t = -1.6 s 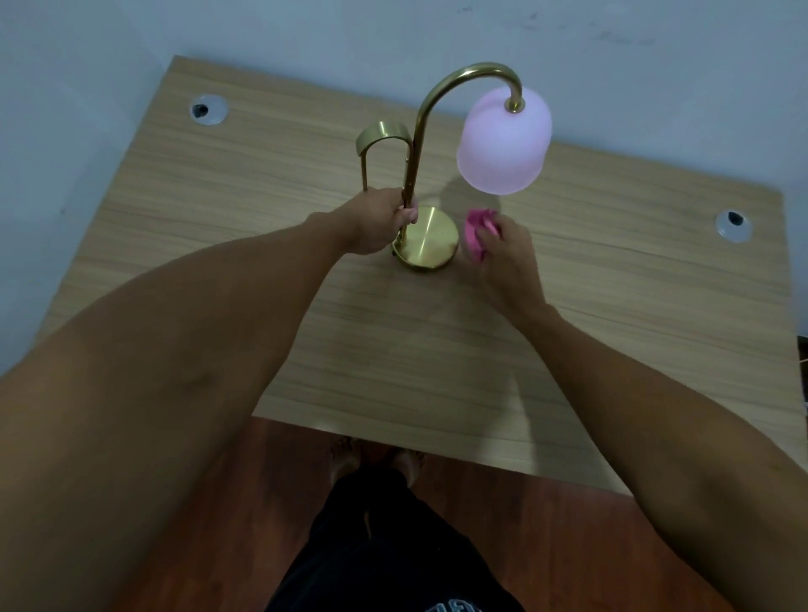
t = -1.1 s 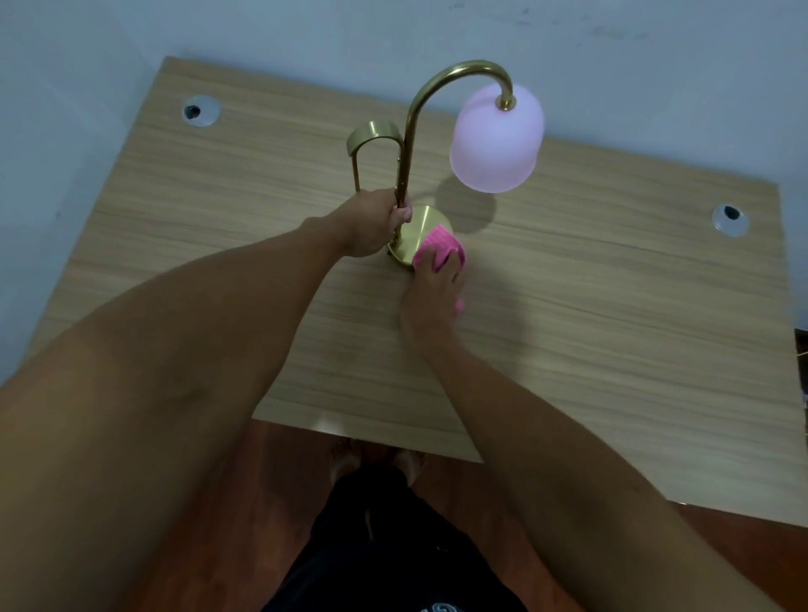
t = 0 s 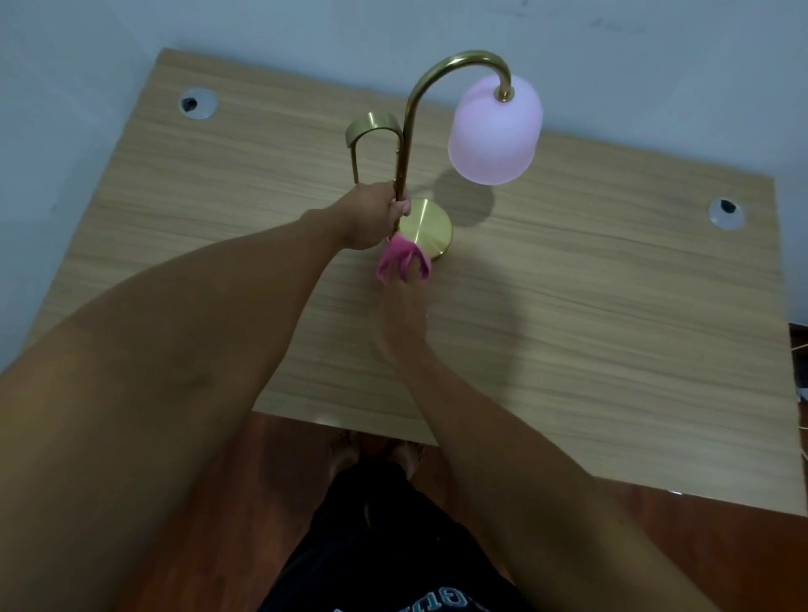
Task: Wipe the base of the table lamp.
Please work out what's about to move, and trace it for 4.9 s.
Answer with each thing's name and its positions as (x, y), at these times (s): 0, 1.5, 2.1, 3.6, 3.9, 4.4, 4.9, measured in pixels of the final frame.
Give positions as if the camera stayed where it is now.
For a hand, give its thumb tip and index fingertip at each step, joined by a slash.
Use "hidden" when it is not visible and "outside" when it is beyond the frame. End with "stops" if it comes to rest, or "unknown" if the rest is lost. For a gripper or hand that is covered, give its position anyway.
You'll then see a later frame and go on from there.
pink cloth: (403, 259) (404, 240) (461, 241) (443, 241) (400, 270) (417, 238) (477, 241)
left hand: (406, 201)/(405, 214) (405, 199)/(403, 215) (407, 204)/(406, 216) (405, 197)/(403, 204) (405, 195)/(403, 203) (414, 184)/(412, 193) (403, 205)/(399, 206)
right hand: (385, 291)/(389, 262) (399, 278)/(388, 255) (453, 261)/(447, 251) (412, 271)/(424, 255) (397, 272)/(389, 272) (413, 277)/(399, 246) (476, 254)/(470, 245)

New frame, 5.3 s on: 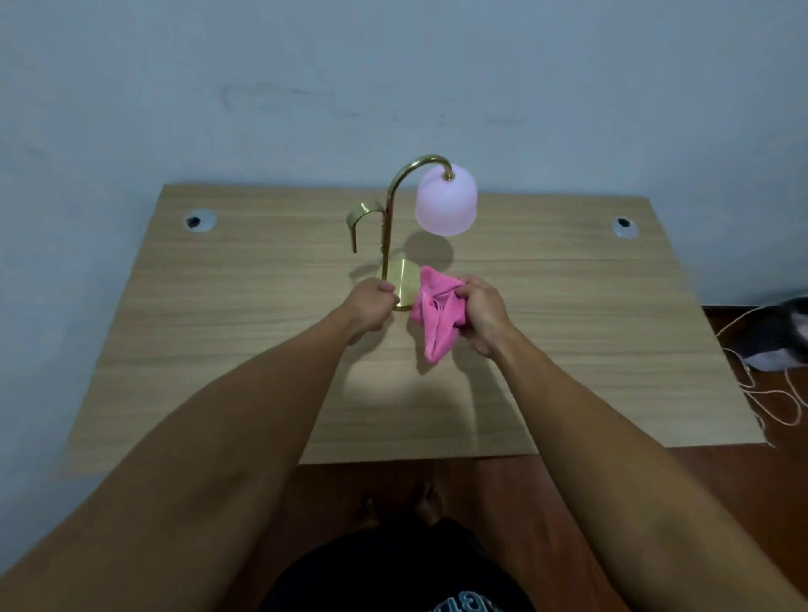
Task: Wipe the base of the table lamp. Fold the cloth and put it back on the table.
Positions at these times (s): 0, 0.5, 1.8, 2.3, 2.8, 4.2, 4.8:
pink cloth: (438, 310) (418, 302) (450, 315) (439, 301) (429, 308) (410, 298) (447, 328)
left hand: (395, 298)/(401, 293) (400, 282)/(412, 281) (413, 292)/(422, 343) (415, 278)/(412, 280) (407, 295)/(402, 292) (387, 254)/(388, 262) (386, 263)/(378, 266)
right hand: (457, 300)/(449, 292) (446, 295)/(447, 295) (468, 271)/(463, 279) (473, 280)/(485, 273) (468, 308)/(466, 309) (372, 297)/(396, 298) (466, 321)/(459, 310)

